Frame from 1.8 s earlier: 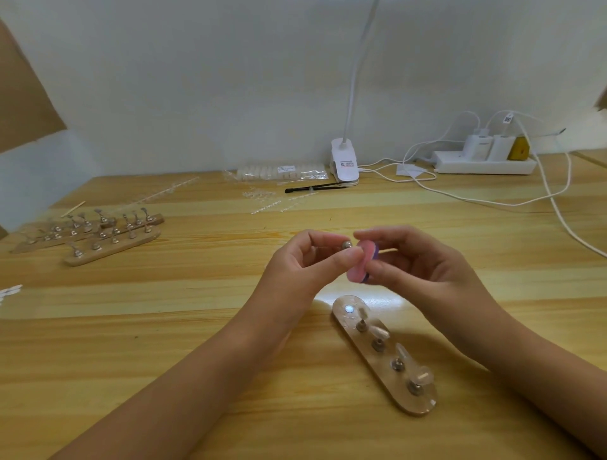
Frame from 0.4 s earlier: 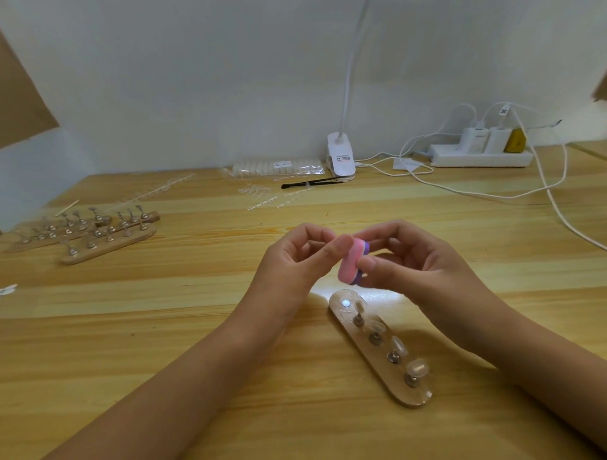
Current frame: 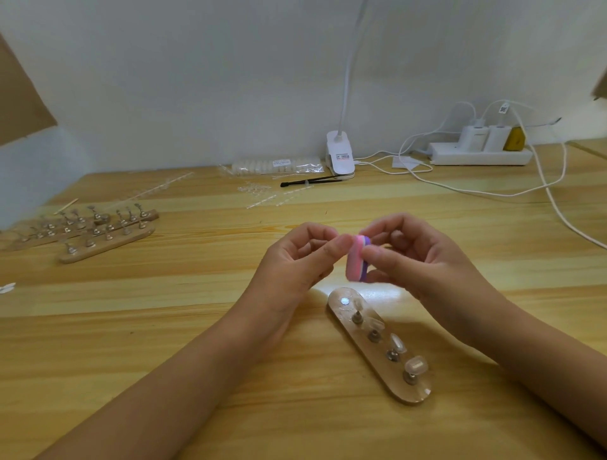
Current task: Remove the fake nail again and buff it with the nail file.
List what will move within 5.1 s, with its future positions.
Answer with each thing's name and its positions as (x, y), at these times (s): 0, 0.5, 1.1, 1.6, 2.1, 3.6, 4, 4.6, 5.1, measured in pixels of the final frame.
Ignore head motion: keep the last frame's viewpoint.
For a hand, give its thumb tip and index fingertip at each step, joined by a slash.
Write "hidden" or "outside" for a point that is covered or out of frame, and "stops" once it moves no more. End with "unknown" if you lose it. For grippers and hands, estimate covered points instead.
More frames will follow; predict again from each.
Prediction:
pink and purple nail buffer: (358, 258) (355, 260) (359, 255) (356, 256) (372, 235) (366, 253) (362, 261) (365, 253) (369, 250)
small fake nail on metal peg: hidden (345, 254) (346, 255) (341, 261) (355, 246) stops
left hand: (353, 243)/(346, 247) (353, 244)/(341, 255) (355, 241)/(343, 255) (343, 244)/(347, 256) (353, 255)/(358, 245) stops
right hand: (368, 253)/(361, 238) (367, 251)/(362, 245) (371, 252)/(369, 245) (368, 247)/(360, 239) (389, 227)/(377, 217) (376, 239)/(371, 239) (373, 245)/(371, 246) (375, 242)/(373, 243) (380, 238)/(377, 238)

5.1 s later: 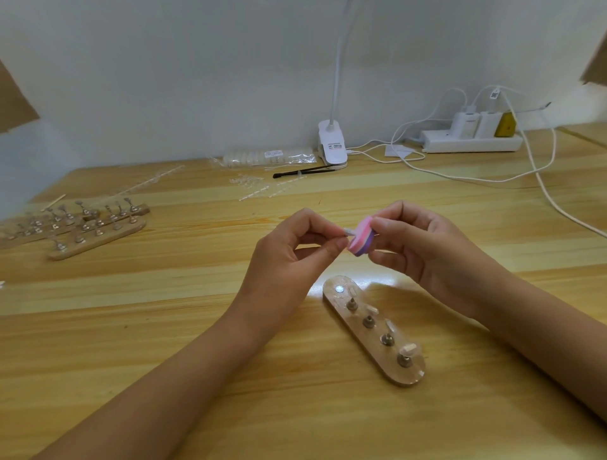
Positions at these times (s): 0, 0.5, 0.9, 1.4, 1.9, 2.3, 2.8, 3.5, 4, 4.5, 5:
pink and purple nail buffer: (362, 236) (363, 238) (364, 232) (378, 210) (389, 202) (408, 184) (398, 193) (367, 242) (368, 249) (377, 232) (369, 246)
small fake nail on metal peg: (347, 233) (348, 234) (347, 234) (338, 259) (354, 261) stops
fake nail on metal peg: (352, 301) (352, 301) (352, 301) (352, 301) (352, 301) (352, 301) (362, 255) (351, 234) (349, 242) stops
oval nail display stand: (374, 331) (374, 331) (374, 331) (374, 331) (377, 311) stops
left hand: (346, 242)/(344, 239) (346, 243)/(344, 241) (346, 243)/(343, 242) (339, 266)/(339, 262) (356, 266)/(345, 263) (356, 276)/(362, 270) (364, 255)/(361, 257) (355, 245)/(352, 239) (355, 249)/(343, 250) (356, 253)/(354, 246) (355, 248)/(351, 242)
right hand: (373, 224)/(370, 225) (373, 224)/(370, 225) (376, 220)/(372, 222) (396, 200)/(387, 200) (406, 192)/(394, 191) (429, 174)/(412, 176) (416, 181)/(393, 183) (369, 224)/(361, 221) (367, 231)/(363, 229) (386, 216)/(369, 213) (366, 229)/(361, 229)

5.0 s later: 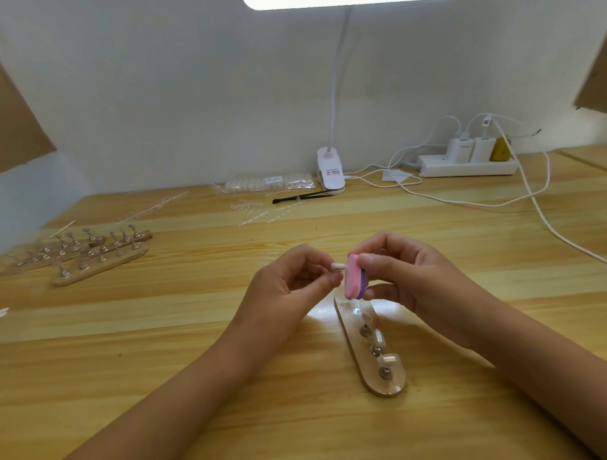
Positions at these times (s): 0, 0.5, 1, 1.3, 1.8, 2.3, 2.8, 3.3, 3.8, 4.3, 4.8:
pink and purple nail buffer: (355, 276) (367, 257) (360, 277) (362, 275) (361, 272) (384, 269) (395, 282) stops
fake nail on metal peg: (338, 269) (342, 273) (342, 274) (345, 275) (343, 276) (343, 275) (345, 278) (348, 282) stops
left hand: (343, 277)/(340, 270) (348, 281)/(345, 275) (346, 281)/(347, 277) (347, 284)/(347, 279) (350, 283)/(348, 276) (346, 284)/(344, 276) (345, 287)/(344, 281) stops
right hand: (352, 259)/(349, 258) (378, 245)/(364, 244) (359, 259)/(353, 262) (366, 258)/(356, 259) (362, 255)/(352, 255) (371, 271)/(366, 266) (347, 289)/(343, 270) (351, 288)/(351, 279) stops

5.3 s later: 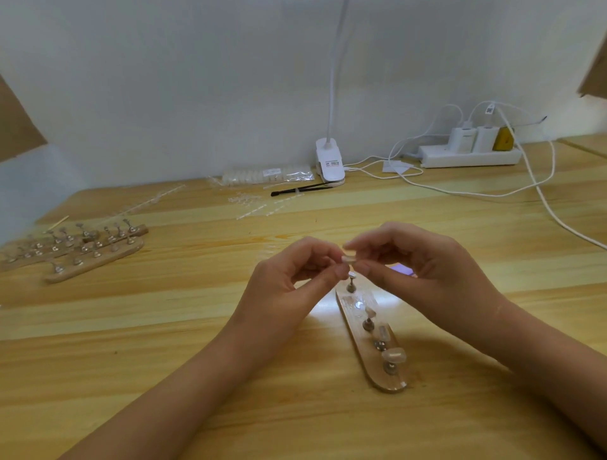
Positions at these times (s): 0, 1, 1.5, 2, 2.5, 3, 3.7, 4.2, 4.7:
pink and purple nail buffer: (400, 270) (400, 270) (400, 270) (400, 270) (391, 262) (354, 262) (355, 250) (348, 261) (353, 246)
fake nail on metal peg: (347, 260) (348, 265) (344, 258) (341, 257) (327, 245) stops
left hand: (346, 270)/(347, 262) (354, 269)/(348, 241) (351, 270)/(350, 251) (342, 266)/(346, 255) (330, 253)/(334, 242) (340, 256)/(336, 246) (341, 259)/(338, 247) (346, 253)/(337, 244) (334, 256)/(334, 245)
right hand: (358, 268)/(349, 250) (359, 269)/(353, 265) (358, 270)/(356, 266) (376, 239)/(369, 240) (375, 271)/(373, 267) (365, 250)/(351, 253) (371, 237)/(346, 237) (366, 247)/(348, 249) (372, 243)/(354, 240)

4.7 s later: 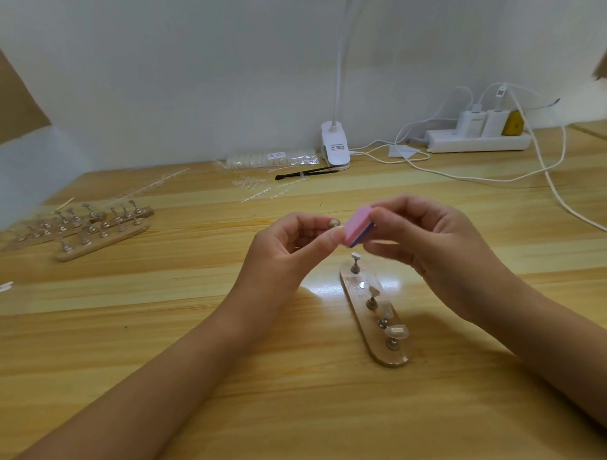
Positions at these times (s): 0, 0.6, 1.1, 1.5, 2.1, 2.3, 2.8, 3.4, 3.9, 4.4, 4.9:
pink and purple nail buffer: (358, 226) (347, 240) (373, 200) (369, 234) (363, 232) (355, 247) (356, 238) (350, 245) (353, 237) (369, 220) (338, 254)
fake nail on metal peg: (335, 225) (333, 224) (329, 223) (346, 237) (340, 226) (339, 228) (339, 222) stops
left hand: (340, 235)/(340, 225) (336, 233)/(337, 226) (332, 233)/(333, 223) (351, 252)/(350, 238) (348, 240)/(347, 224) (354, 234)/(346, 221) (339, 232)/(342, 219) stops
right hand: (378, 221)/(360, 219) (367, 222)/(354, 222) (402, 194)/(383, 196) (382, 216)/(363, 215) (374, 227)/(358, 216) (368, 237)/(351, 226) (371, 230)/(360, 222) (365, 236)/(356, 229) (370, 227)/(362, 224) (390, 209)/(382, 205) (356, 244)/(351, 240)

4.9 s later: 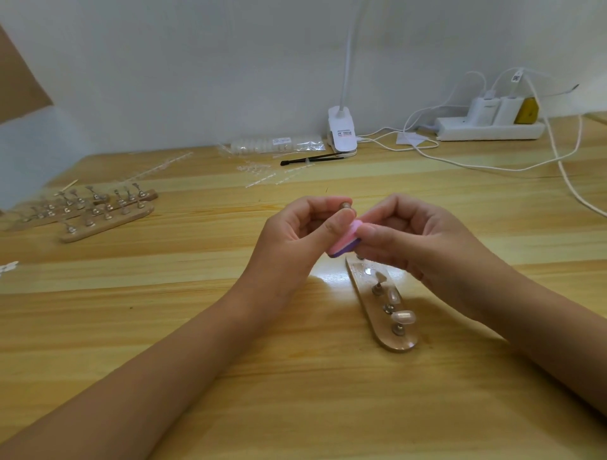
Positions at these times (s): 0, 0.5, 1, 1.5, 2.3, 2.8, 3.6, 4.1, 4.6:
pink and purple nail buffer: (345, 239) (365, 214) (364, 211) (378, 205) (352, 250) (345, 290) (345, 290) (345, 290) (336, 263)
fake nail on metal peg: (346, 207) (343, 203) (339, 200) (344, 202) (343, 212) (343, 218) (363, 251) (364, 266) (368, 268)
left hand: (346, 216)/(349, 203) (346, 213)/(347, 199) (343, 213)/(343, 199) (344, 211)/(347, 197) (350, 214)/(353, 206) (338, 208)/(342, 212) (370, 245)/(371, 259) (373, 279)/(368, 260) (344, 273)/(354, 251)
right hand: (365, 228)/(359, 224) (386, 200)/(378, 199) (384, 201)/(377, 196) (395, 192)/(387, 183) (361, 237)/(352, 230) (375, 216)/(366, 219) (363, 241)/(355, 233) (359, 249)/(356, 248) (372, 228)/(362, 222)

